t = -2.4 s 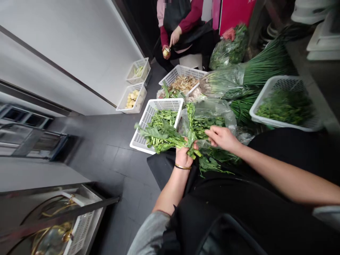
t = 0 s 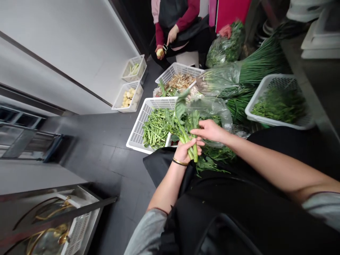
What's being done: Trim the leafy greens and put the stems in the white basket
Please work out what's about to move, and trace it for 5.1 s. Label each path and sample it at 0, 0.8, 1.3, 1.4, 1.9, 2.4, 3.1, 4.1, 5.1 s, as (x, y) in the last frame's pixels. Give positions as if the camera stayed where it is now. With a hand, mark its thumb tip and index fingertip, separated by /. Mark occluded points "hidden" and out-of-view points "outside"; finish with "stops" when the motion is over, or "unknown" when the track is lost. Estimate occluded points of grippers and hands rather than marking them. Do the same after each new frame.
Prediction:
bunch of leafy green stalks: (185, 133) (187, 132) (186, 139) (189, 137) (186, 133) (193, 135) (188, 135) (191, 133) (188, 133)
left hand: (198, 142)/(200, 140) (201, 143)/(196, 142) (193, 144)/(197, 143) (197, 145)/(199, 143) (191, 143)/(194, 139) (194, 146)/(200, 139) (197, 141)/(196, 135) (197, 142)/(199, 140) (194, 136)/(199, 137)
right hand: (190, 133)/(197, 136) (200, 122)/(207, 133) (218, 150)/(219, 145) (208, 134)/(209, 134) (206, 133)/(206, 134) (207, 127)/(211, 127) (204, 144)/(211, 147) (202, 123)/(204, 123) (193, 129)/(197, 133)

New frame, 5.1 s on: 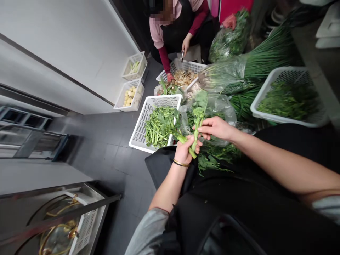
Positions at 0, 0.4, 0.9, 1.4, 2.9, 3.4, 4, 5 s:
left hand: (195, 136)/(200, 137) (194, 137)/(200, 138) (200, 141)/(203, 139) (192, 140)/(199, 143) unknown
right hand: (195, 129)/(198, 133) (203, 134)/(202, 135) (194, 127)/(202, 134) (224, 147)/(232, 146) (210, 144)/(214, 145) (199, 130)/(207, 139) (203, 135)/(208, 139) (210, 140)/(214, 138)

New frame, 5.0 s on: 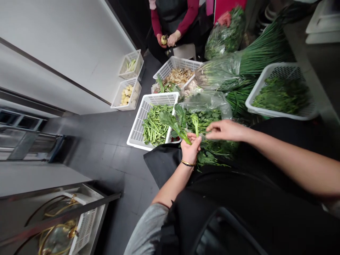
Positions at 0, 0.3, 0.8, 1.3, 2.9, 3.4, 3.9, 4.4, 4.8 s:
bunch of leafy green stalks: (183, 129) (185, 133) (188, 131) (186, 131) (197, 124) (193, 129) (193, 130) (194, 133) (187, 133)
left hand: (202, 137)/(197, 138) (199, 137)/(196, 141) (196, 136)/(198, 139) (191, 133)/(195, 136) (202, 132)/(203, 134) (192, 131)/(197, 136) (194, 135)/(196, 139) (194, 135)/(200, 140) (185, 132)/(192, 140)
right hand: (207, 136)/(212, 134) (198, 133)/(203, 135) (194, 127)/(196, 129) (206, 138)/(204, 129) (199, 121)/(204, 124) (196, 132)/(201, 134) (193, 125)/(199, 131) (194, 131)/(200, 133) (216, 152)/(219, 152)

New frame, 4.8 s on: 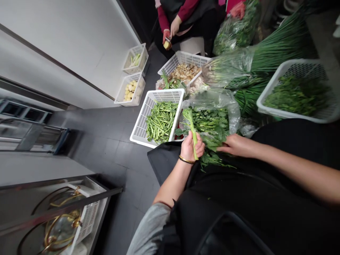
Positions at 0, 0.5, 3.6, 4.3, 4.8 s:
bunch of leafy green stalks: (192, 130) (202, 131) hidden hidden hidden
clear plastic bag of greens: (210, 116) (210, 116) (208, 115) (205, 111) (205, 112)
left hand: (190, 130)/(198, 138) (201, 133)/(206, 139) (190, 138)/(191, 140) (192, 136)/(193, 138) (193, 134)/(193, 136)
right hand: (221, 152)/(225, 152) (202, 125)/(207, 130) (203, 142)/(204, 138) unknown

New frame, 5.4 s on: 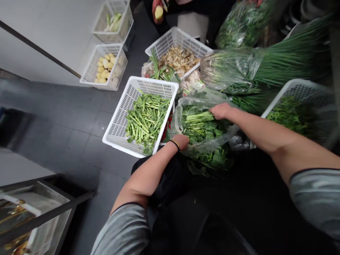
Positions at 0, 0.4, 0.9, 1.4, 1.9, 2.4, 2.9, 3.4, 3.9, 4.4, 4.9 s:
bunch of leafy green stalks: (201, 118) (199, 125) (201, 123) (205, 154) (191, 156) (186, 152) (189, 158) (192, 158) (203, 166) (197, 160) (190, 161)
clear plastic bag of greens: (205, 125) (206, 125) (219, 132) stops
left hand: (186, 145)/(185, 145) (184, 147)/(184, 147) (189, 136)/(187, 127) (215, 170)/(219, 153) (213, 173)/(202, 160) (209, 166)/(198, 158) (207, 170)/(198, 163) (213, 175)/(201, 164) (218, 179)/(211, 174) (220, 182)/(206, 172) (215, 177)/(203, 169)
right hand: (215, 117)/(212, 113) (212, 128)/(205, 115) (218, 116)/(214, 116) unknown

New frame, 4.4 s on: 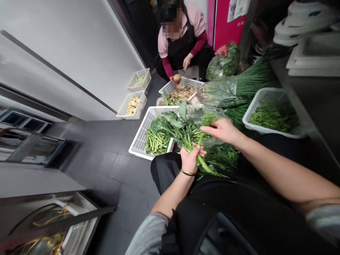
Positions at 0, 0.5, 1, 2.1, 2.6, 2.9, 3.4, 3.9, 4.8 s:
bunch of leafy green stalks: (187, 136) (184, 138) (188, 140) (188, 142) (188, 138) (160, 129) (174, 132) (203, 142) (202, 135)
left hand: (201, 145)/(196, 145) (198, 143)/(195, 145) (201, 146)/(199, 147) (199, 143)/(196, 145) (201, 144)/(198, 146) (176, 133)/(173, 135) (187, 146)/(185, 143) (214, 150)/(213, 150) (213, 146)/(212, 147)
right hand: (203, 131)/(211, 137) (203, 134)/(205, 136) (201, 131)/(202, 128) (205, 139)/(202, 140) (200, 138)/(206, 142) (246, 112)/(251, 113) (187, 133)/(188, 141) (208, 141)/(212, 142) (209, 140)/(221, 144)

